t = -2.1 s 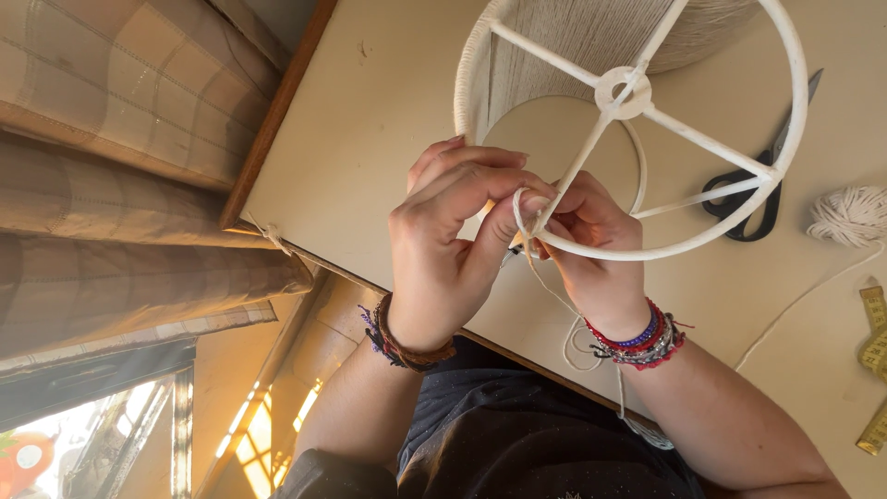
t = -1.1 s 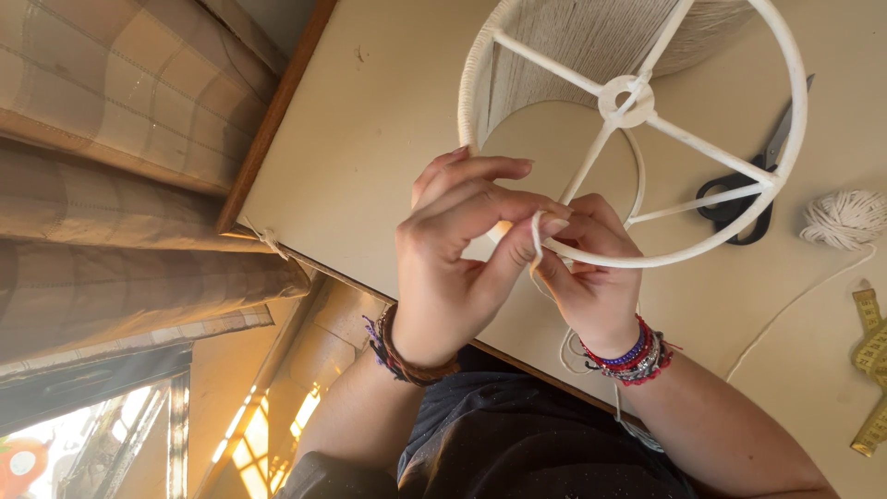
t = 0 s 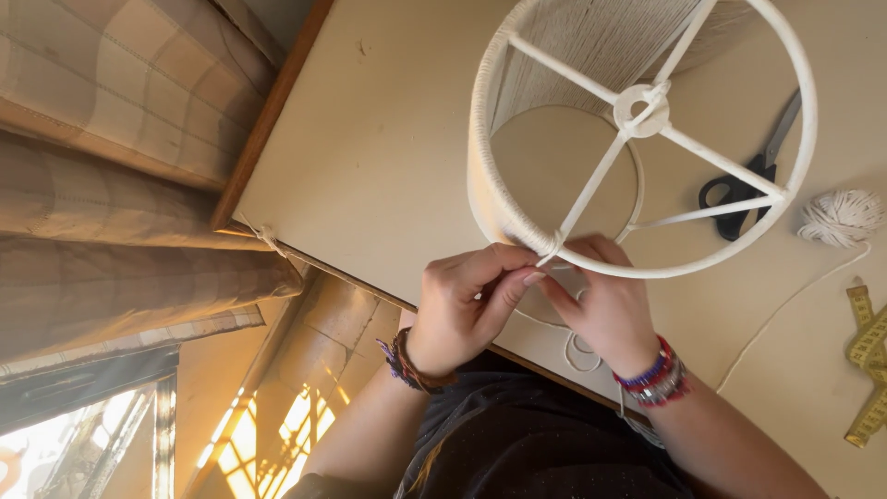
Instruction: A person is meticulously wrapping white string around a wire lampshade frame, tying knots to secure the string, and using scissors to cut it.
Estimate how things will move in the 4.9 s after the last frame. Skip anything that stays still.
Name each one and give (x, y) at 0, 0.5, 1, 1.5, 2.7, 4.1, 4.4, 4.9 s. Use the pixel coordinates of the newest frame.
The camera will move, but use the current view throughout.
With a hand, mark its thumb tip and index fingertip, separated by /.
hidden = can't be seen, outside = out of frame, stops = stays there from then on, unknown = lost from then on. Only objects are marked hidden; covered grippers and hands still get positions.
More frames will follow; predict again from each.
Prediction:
string-wrapped wire lampshade frame: (626, 132) (648, 116) (666, 89) (676, 100) (666, 118) (623, 146) (611, 160) (612, 150)
loose length of white string: (546, 261) (609, 256) (684, 191) (687, 171) (603, 290) (538, 286) (527, 292) (531, 288)
left hand: (536, 265)/(542, 263) (588, 284)/(624, 233) (676, 238)/(715, 168) (695, 219)/(733, 138) (587, 322)/(613, 309) (491, 271)/(485, 263) (484, 269)/(478, 260) (471, 230)/(479, 239)
right hand: (544, 273)/(556, 253) (569, 310)/(569, 303) (586, 305)/(580, 307) (612, 311)/(605, 338) (672, 267)/(677, 254) (801, 222)/(785, 226) (772, 230)/(752, 237) (776, 209)/(747, 238)

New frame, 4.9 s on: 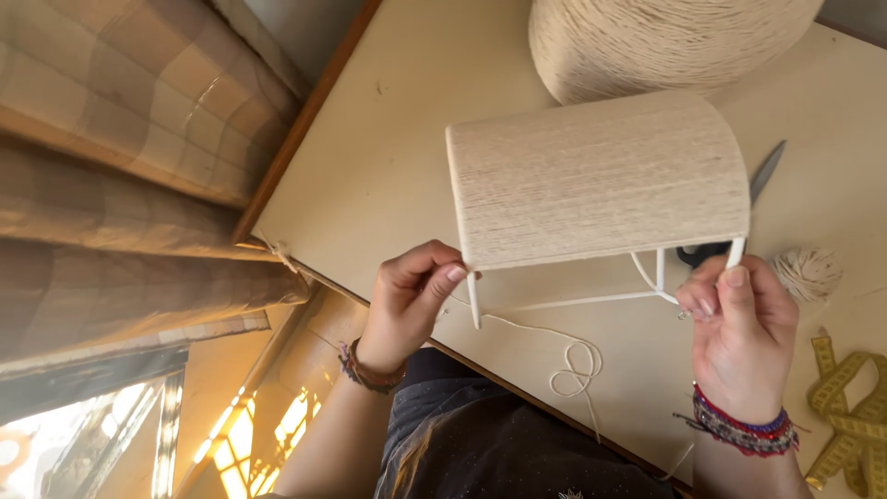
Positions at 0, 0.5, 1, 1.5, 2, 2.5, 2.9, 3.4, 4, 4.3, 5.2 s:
string-wrapped wire lampshade frame: (596, 201) (582, 203) (574, 208) (578, 211) (584, 206) (568, 217) (568, 218) (570, 215) (574, 193) (570, 197) (579, 193)
loose length of white string: (513, 323) (517, 314) (491, 294) (488, 313) (492, 318) (505, 310) (508, 311) (507, 312) (530, 342) (514, 336) (622, 246)
left hand: (463, 269)/(471, 275) (455, 275)/(455, 288) (459, 300)/(479, 291) (448, 303)/(442, 299) (452, 288)/(452, 285) (444, 299)/(446, 302) (444, 301)/(442, 306) (446, 294)/(446, 298) (502, 246)/(499, 241) (511, 238)/(510, 239) (452, 272)/(468, 296)
right hand: (735, 267)/(710, 290) (729, 265)/(708, 290) (716, 277)/(729, 256) (717, 279)/(732, 260) (713, 278)/(733, 260) (706, 294)/(729, 266) (707, 296)/(732, 270) (703, 289)/(736, 259) (711, 260)/(668, 270) (712, 261)/(674, 295) (705, 248)/(683, 264)

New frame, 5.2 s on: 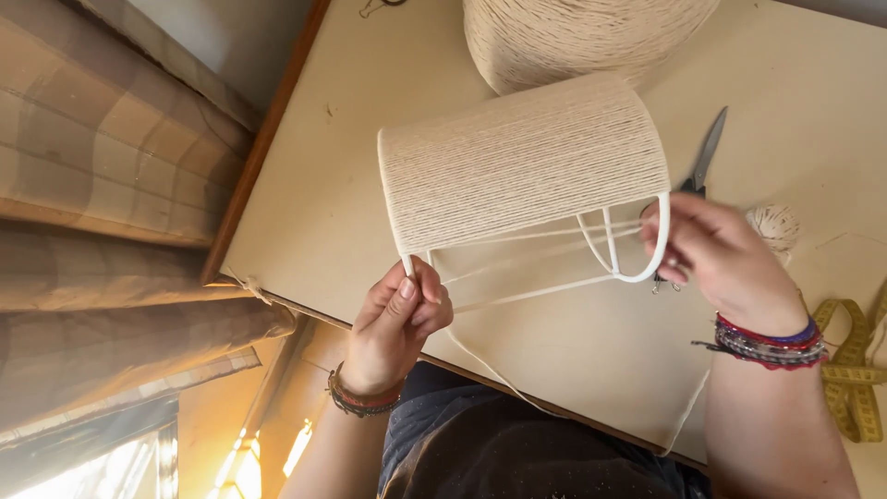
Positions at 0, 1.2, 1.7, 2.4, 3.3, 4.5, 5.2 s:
string-wrapped wire lampshade frame: (524, 187) (532, 207) (510, 195) (509, 207) (515, 212) (510, 216) (505, 219)
loose length of white string: (582, 231) (679, 322) (642, 348) (652, 347) (646, 342) (685, 356) (710, 324)
left hand: (413, 282)/(432, 303) (648, 257)/(703, 237) (629, 238)/(665, 231) (623, 263)/(657, 254) (644, 268)/(672, 243) (621, 284)/(654, 265) (626, 283)/(655, 258)
right hand: (660, 222)/(642, 241) (692, 335)/(691, 329) (739, 372)/(740, 376) (763, 372)/(741, 350) (633, 276)/(628, 251) (747, 343)/(753, 328) (765, 290)/(769, 276)

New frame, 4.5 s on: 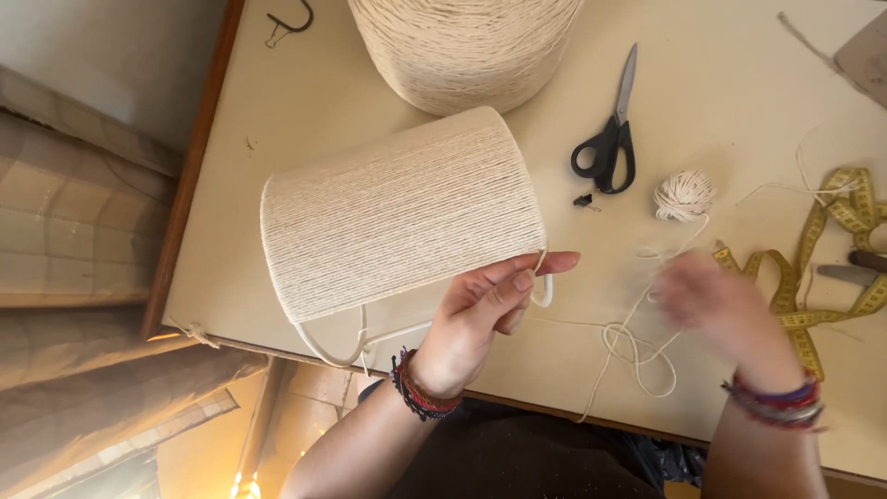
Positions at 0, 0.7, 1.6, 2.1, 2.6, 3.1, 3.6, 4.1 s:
string-wrapped wire lampshade frame: (405, 229) (401, 231) (399, 230) (398, 230) (402, 231) (396, 229) (399, 234) (387, 236)
loose length of white string: (617, 333) (629, 298) (638, 254) (563, 283) (539, 274) (460, 287) (405, 313) (390, 320)
left hand: (522, 278)/(550, 254) (527, 275)/(553, 246) (517, 273)/(544, 248) (524, 270)/(557, 251) (550, 304)/(562, 262) (398, 323)/(415, 290) (309, 359)/(326, 354) (293, 330)/(307, 325)
right hand: (686, 307)/(691, 291) (686, 254)/(686, 241) (715, 269)/(692, 264) (556, 288)/(550, 259) (552, 302)/(535, 272) (531, 281)/(527, 308) (545, 279)/(539, 304) (547, 275)/(550, 311)

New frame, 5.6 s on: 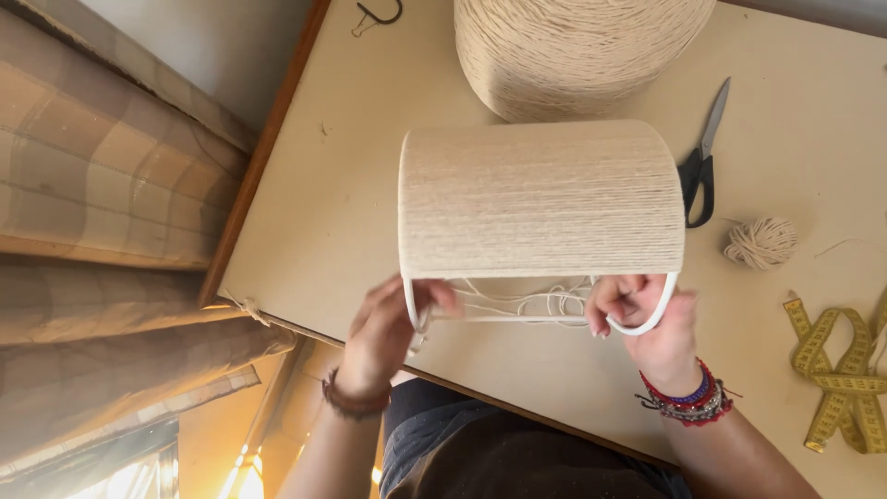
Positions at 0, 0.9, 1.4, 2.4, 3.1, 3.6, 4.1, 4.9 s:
string-wrapped wire lampshade frame: (541, 219) (565, 239) (565, 239) (565, 239) (565, 239) (568, 262) (540, 255) (541, 250)
loose length of white string: (527, 301) (687, 299) (686, 393) (618, 296) (698, 352) (670, 322) (645, 328) (491, 342)
left hand: (409, 296)/(455, 299) (527, 408)/(527, 381) (652, 325)/(693, 284) (619, 321)/(656, 290) (624, 329)/(660, 298) (653, 346)/(688, 316) (631, 359)/(667, 327) (386, 339)/(394, 339)
right hand: (676, 272)/(636, 292) (697, 323)/(682, 302) (761, 402)/(743, 396) (767, 338)/(777, 376) (816, 339)/(810, 361) (697, 346)/(699, 325) (652, 349)/(633, 360) (657, 334)/(638, 353)

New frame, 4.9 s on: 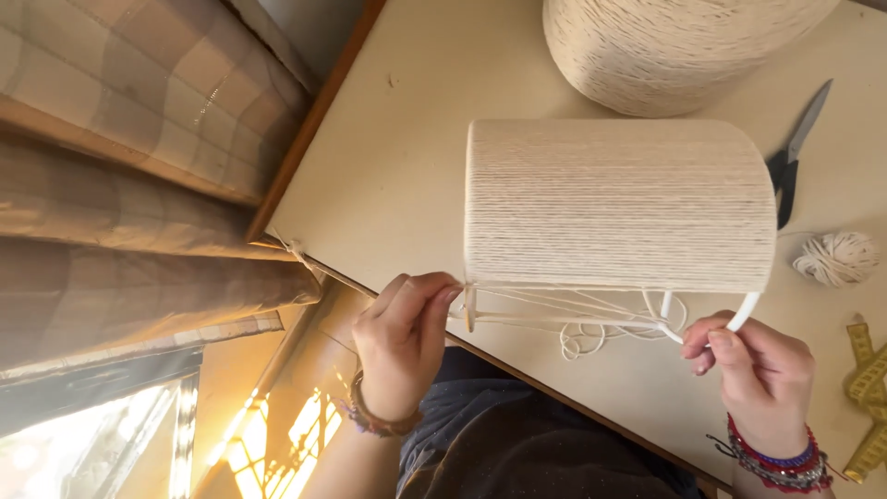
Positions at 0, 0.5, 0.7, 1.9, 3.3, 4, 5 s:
string-wrapped wire lampshade frame: (617, 222) (620, 219) (620, 219) (624, 204) (636, 225) (636, 225) (626, 244)
loose length of white string: (554, 305) (548, 299) (551, 299) (565, 299) (788, 354) (751, 314) (616, 339)
left hand: (446, 287)/(454, 289) (450, 275)/(460, 271) (452, 274)/(461, 272) (511, 244)/(525, 241) (741, 356)/(790, 322) (747, 342)/(777, 296) (553, 339)/(545, 326)
right hand: (717, 329)/(691, 346) (721, 326)/(695, 349) (723, 325)/(694, 346) (762, 288)/(636, 283) (798, 393)/(790, 368) (798, 373)/(791, 342) (710, 363)/(695, 361)

